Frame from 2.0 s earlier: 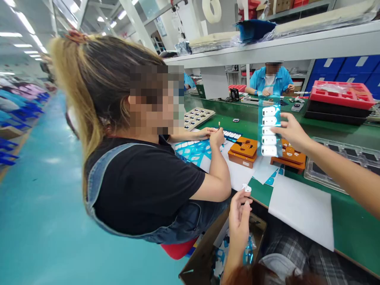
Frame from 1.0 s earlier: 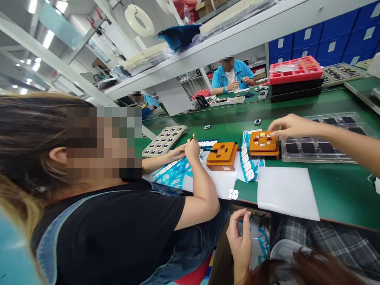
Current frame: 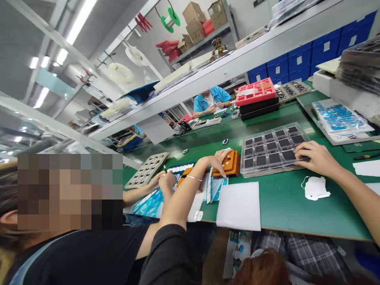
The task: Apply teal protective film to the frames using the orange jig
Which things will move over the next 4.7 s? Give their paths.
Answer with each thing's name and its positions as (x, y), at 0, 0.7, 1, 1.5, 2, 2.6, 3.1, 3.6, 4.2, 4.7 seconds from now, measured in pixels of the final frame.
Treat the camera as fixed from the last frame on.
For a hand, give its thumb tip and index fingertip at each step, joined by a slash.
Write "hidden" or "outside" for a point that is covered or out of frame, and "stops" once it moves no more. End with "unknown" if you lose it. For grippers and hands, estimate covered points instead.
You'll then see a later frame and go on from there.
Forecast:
orange jig with white guides: (227, 162) (227, 158) (261, 185) (286, 200) stops
clear plastic tray lid: (275, 150) (277, 124) (275, 125) (276, 124) (272, 135) (206, 138) (136, 17) (171, 55) (166, 71) (166, 71)
left hand: (229, 176)/(232, 150) (224, 171)/(231, 147) (259, 205)/(270, 173) (288, 222)/(291, 186) (256, 167)/(258, 162) (144, 191)/(137, 170) (106, 36)/(103, 36) (173, 40)/(170, 51) (178, 104)/(175, 105) (196, 220)/(200, 213)
right hand: (294, 159)/(297, 161) (303, 145)/(307, 144) (301, 146)/(306, 144) (304, 146)/(307, 143) (296, 153)/(299, 152) (299, 161)/(307, 138) (301, 155)/(298, 143) (313, 182)/(319, 178) (316, 195)/(320, 185) (303, 179)/(314, 180)

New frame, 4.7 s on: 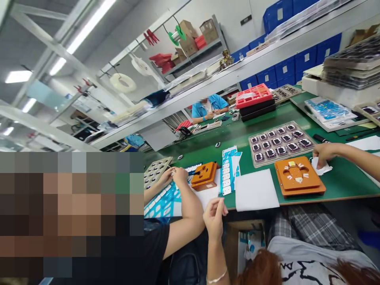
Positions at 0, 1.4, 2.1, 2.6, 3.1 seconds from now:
orange jig with white guides: (298, 176) (289, 171) stops
left hand: (221, 200)/(222, 195) (297, 188)/(305, 173) (299, 195)/(306, 188) (279, 203)/(286, 203) unknown
right hand: (304, 162)/(314, 162) (316, 165)/(315, 163) (319, 203)/(312, 210) (299, 202)/(300, 208) (305, 202)/(301, 207)

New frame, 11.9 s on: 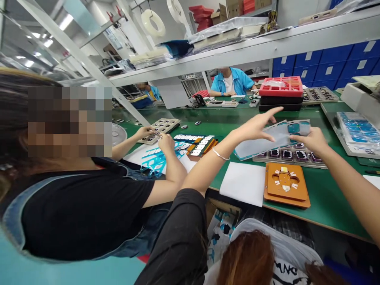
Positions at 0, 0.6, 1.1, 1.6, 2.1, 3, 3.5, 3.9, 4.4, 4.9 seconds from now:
white backing sheets with teal films: (273, 139) (294, 140) (292, 144) (288, 140) (289, 143) (294, 139) (292, 145) (293, 141) (289, 143) (280, 140)
left hand: (271, 141)/(279, 111) (273, 144)/(264, 135) (272, 147)/(259, 129) (268, 140)/(261, 134) (271, 143)/(266, 131) (271, 147)/(272, 140) (272, 144)/(264, 133) (269, 143)/(266, 141) (267, 144)/(264, 143) (262, 138)/(256, 135)
right hand: (288, 137)/(293, 132) (309, 146)/(318, 137) (308, 149)/(315, 144) (306, 142)/(316, 140) (322, 134)/(321, 137) (329, 133)/(332, 138) (314, 151)/(319, 141) (312, 144)/(315, 141) (307, 146)/(309, 142) (301, 143)/(309, 136)

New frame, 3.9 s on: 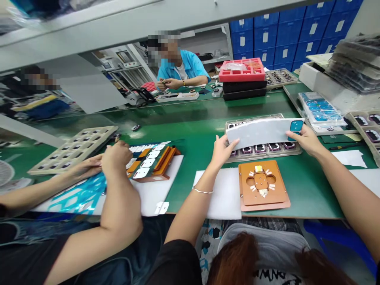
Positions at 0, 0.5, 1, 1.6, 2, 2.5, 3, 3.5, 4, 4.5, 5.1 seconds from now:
white backing sheets with teal films: (264, 132) (260, 135) (251, 133) (249, 140) (250, 141) (243, 138) stops
teal protective film piece: hidden hidden hidden (278, 144) (279, 144) (262, 172) (257, 181) (259, 180) (260, 179) (262, 176) (259, 175)
purple watch frame with white lining: (289, 146) (289, 146) (289, 146) (289, 146) (289, 146) (289, 146) (289, 146) (289, 146) (285, 150) (274, 159) (270, 165)
left hand: (239, 139)/(236, 137) (237, 141)/(234, 139) (230, 135)/(223, 131) (246, 154)/(249, 148) (246, 154)/(250, 148) (247, 150)/(251, 149) (257, 173)/(262, 166) (259, 194)/(260, 188) (255, 212)/(268, 187) (257, 208)/(264, 183) (259, 189)/(259, 176)
right hand: (284, 132)/(286, 128) (280, 136)/(280, 130) (273, 133)/(279, 123) (275, 147)/(279, 141) (276, 145)/(284, 139) (272, 173)/(266, 178) (264, 191)/(262, 191) (290, 145)/(285, 146) (281, 157)/(281, 151) (280, 165)/(273, 158) (276, 173)/(268, 164)

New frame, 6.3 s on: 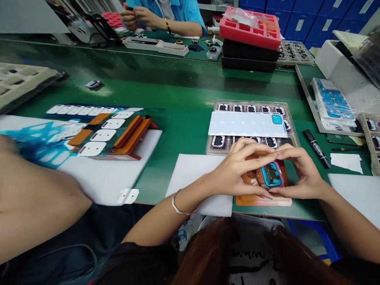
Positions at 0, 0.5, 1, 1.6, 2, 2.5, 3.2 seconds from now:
teal protective film piece: (271, 174) (275, 170) (269, 171) (267, 163) (266, 160) (267, 166) (270, 170)
purple watch frame with white lining: (271, 174) (275, 170) (269, 171) (267, 163) (266, 160) (266, 166) (269, 170)
left hand: (271, 196)/(281, 160) (272, 190)/(272, 161) (270, 180)/(267, 165) (272, 188)/(265, 155) (274, 183)/(271, 147) (274, 186)/(271, 157) (273, 188)/(276, 159)
right hand: (269, 188)/(275, 163) (268, 186)/(278, 163) (264, 185)/(272, 161) (265, 178)/(268, 152) (274, 169)/(267, 147) (273, 166)/(270, 155) (273, 162)/(272, 167)

